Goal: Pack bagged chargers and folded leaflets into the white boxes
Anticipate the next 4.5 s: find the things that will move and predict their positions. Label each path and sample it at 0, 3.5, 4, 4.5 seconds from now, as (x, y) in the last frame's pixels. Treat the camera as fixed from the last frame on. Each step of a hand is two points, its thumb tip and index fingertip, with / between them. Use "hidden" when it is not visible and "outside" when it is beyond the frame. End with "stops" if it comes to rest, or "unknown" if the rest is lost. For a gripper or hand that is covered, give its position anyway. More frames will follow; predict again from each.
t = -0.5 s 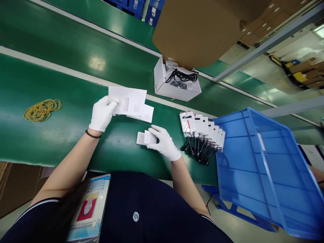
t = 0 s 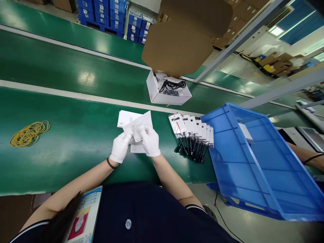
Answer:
white folded leaflet with small card: (138, 126) hidden (108, 106) (109, 111)
bagged white charger with black cable: (177, 126) (167, 118) (163, 116) (160, 119)
right hand: (140, 128)/(139, 129) (163, 119)/(162, 120) (161, 119)/(159, 118) (157, 123)/(157, 120)

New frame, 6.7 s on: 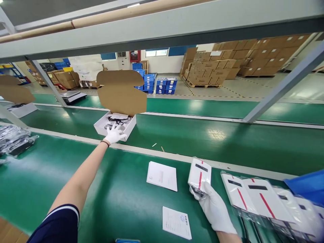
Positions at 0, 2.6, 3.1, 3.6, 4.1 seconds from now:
bagged white charger with black cable: (199, 175) hidden (145, 144) (145, 144) hidden
white folded leaflet with small card: hidden hidden (163, 174) (166, 170) (139, 170)
left hand: (126, 133)/(125, 134) (150, 165)/(146, 161) (134, 173)/(134, 168) (139, 175)/(136, 162) (131, 172)/(132, 168)

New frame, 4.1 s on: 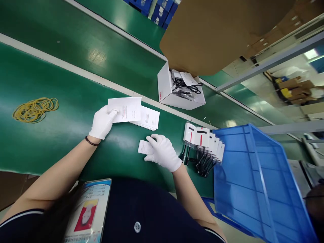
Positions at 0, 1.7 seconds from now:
white folded leaflet with small card: (125, 109) (132, 116)
bagged white charger with black cable: (190, 134) (197, 133)
left hand: (116, 110)/(116, 106) (132, 122)/(132, 117)
right hand: (145, 159)/(147, 139) (208, 137)/(188, 136)

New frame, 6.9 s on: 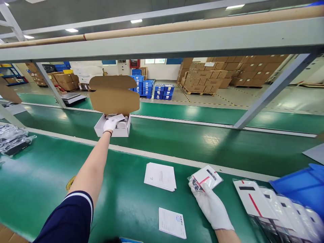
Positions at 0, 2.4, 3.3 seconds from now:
white folded leaflet with small card: (117, 119) (205, 156) (205, 156)
bagged white charger with black cable: (206, 179) (136, 133) (136, 133)
left hand: (120, 119)/(117, 118) (143, 183)/(146, 180) (142, 184)/(145, 180)
right hand: (201, 181)/(197, 176) (145, 145)/(146, 143) (164, 195)/(166, 165)

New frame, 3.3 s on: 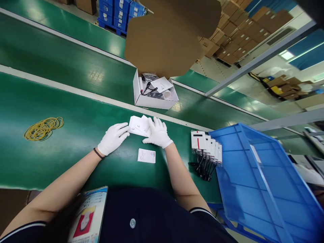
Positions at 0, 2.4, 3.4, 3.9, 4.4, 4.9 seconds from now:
white folded leaflet with small card: (142, 125) (139, 141) (122, 121) (120, 127) (155, 124) (121, 118)
left hand: (128, 132)/(130, 129) (123, 136)/(134, 141) (121, 127)/(123, 126) (124, 130)/(127, 125) (114, 131)/(125, 117) (120, 125)/(120, 120)

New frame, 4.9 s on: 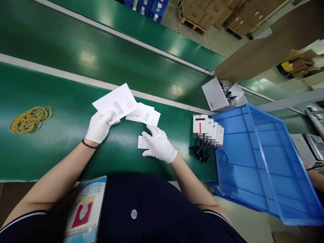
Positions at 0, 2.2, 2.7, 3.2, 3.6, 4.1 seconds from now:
white folded leaflet with small card: (115, 103) (124, 109) (156, 117) (169, 177) (97, 90) hidden
bagged white charger with black cable: (200, 124) (244, 138) (140, 104) (168, 153) (217, 117) (204, 123)
left hand: (116, 112)/(115, 107) (125, 122)/(127, 114) (152, 122)/(154, 114) (167, 168)/(171, 157) (92, 99)/(92, 95) unknown
right hand: (143, 155)/(143, 134) (222, 130)/(203, 126) (167, 132)/(163, 126) (156, 165)/(150, 130) (211, 121)/(191, 120) (203, 126)/(189, 123)

